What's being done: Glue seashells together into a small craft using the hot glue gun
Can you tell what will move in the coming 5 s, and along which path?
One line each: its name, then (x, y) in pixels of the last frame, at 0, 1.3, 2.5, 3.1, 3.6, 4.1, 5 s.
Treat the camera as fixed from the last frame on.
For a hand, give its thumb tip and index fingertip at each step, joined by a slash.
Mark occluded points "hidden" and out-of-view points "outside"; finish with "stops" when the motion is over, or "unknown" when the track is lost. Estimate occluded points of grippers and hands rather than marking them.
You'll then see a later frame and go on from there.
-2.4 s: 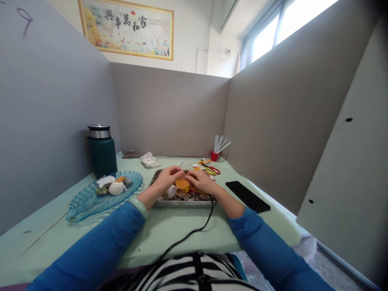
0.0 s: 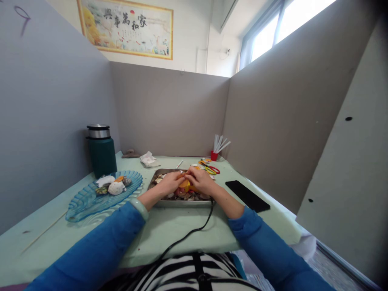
orange seashell craft piece: (184, 183) (184, 182) (182, 184) (182, 185) (182, 183) (181, 182) (183, 175)
left hand: (187, 179)/(185, 184) (189, 176)/(188, 182) (186, 173)/(183, 180) (189, 174)/(186, 181) (187, 172)/(184, 177) (185, 172)/(182, 178) (183, 166)/(189, 173)

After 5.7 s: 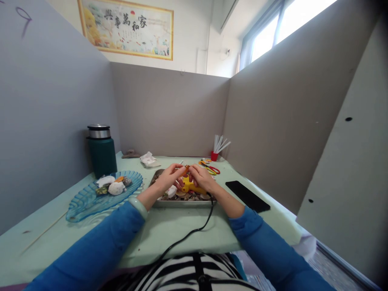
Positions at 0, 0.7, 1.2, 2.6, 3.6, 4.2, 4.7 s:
orange seashell craft piece: (185, 172) (184, 175) (185, 175) (185, 183) (185, 179) (185, 180) (183, 176)
left hand: (185, 168)/(185, 168) (188, 175)/(183, 168) (183, 169)/(181, 169) (187, 175)/(184, 179) (187, 174)/(186, 175) (188, 176)/(187, 175) (188, 180)/(187, 175)
right hand: (191, 168)/(189, 174) (188, 171)/(189, 182) (190, 170)/(192, 181) (185, 178)/(191, 186) stops

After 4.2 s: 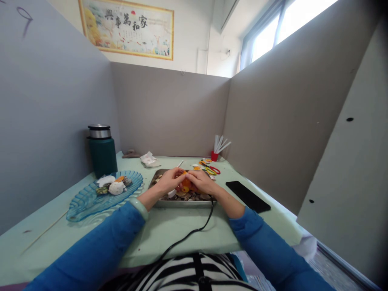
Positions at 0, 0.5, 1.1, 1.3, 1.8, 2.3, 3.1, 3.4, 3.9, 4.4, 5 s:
right hand: (187, 175)/(189, 183) (185, 176)/(189, 184) (187, 175)/(189, 184) (187, 174)/(190, 183) (186, 175)/(189, 183) (184, 182)/(182, 169) stops

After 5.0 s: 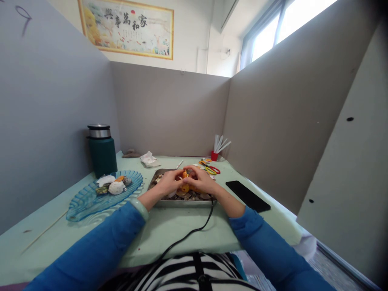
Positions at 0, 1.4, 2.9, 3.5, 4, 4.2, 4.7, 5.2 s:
left hand: (187, 180)/(187, 177) (187, 182)/(187, 180) (188, 181)/(187, 177) (188, 178)/(189, 178) (188, 175)/(191, 178) (186, 174)/(188, 179) stops
right hand: (185, 180)/(184, 169) (184, 181)/(183, 170) (185, 180)/(182, 169) (186, 178)/(183, 169) (189, 171)/(186, 171) (189, 171)/(188, 170) (186, 176)/(189, 179) (186, 176)/(188, 181)

